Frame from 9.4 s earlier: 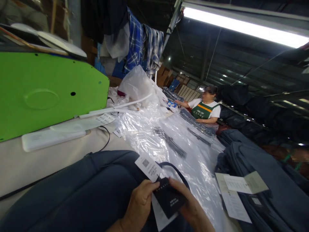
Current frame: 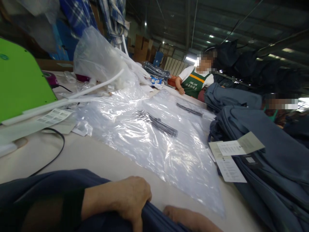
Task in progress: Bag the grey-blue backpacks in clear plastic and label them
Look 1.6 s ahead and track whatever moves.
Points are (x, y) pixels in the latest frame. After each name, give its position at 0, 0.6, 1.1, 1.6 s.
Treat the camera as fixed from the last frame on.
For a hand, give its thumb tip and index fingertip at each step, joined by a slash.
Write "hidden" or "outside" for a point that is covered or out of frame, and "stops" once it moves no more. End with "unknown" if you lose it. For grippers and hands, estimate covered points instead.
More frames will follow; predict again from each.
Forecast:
grey-blue backpack: (82, 209) (64, 200) (47, 192) (47, 192)

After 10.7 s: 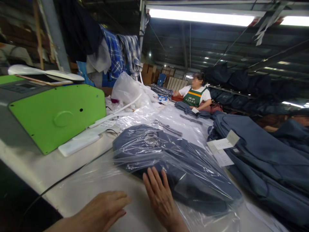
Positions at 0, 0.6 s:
grey-blue backpack: (171, 168) (166, 163)
left hand: (124, 201)/(136, 196) (154, 182)/(167, 176)
right hand: (151, 190)/(143, 177) (182, 211)/(174, 204)

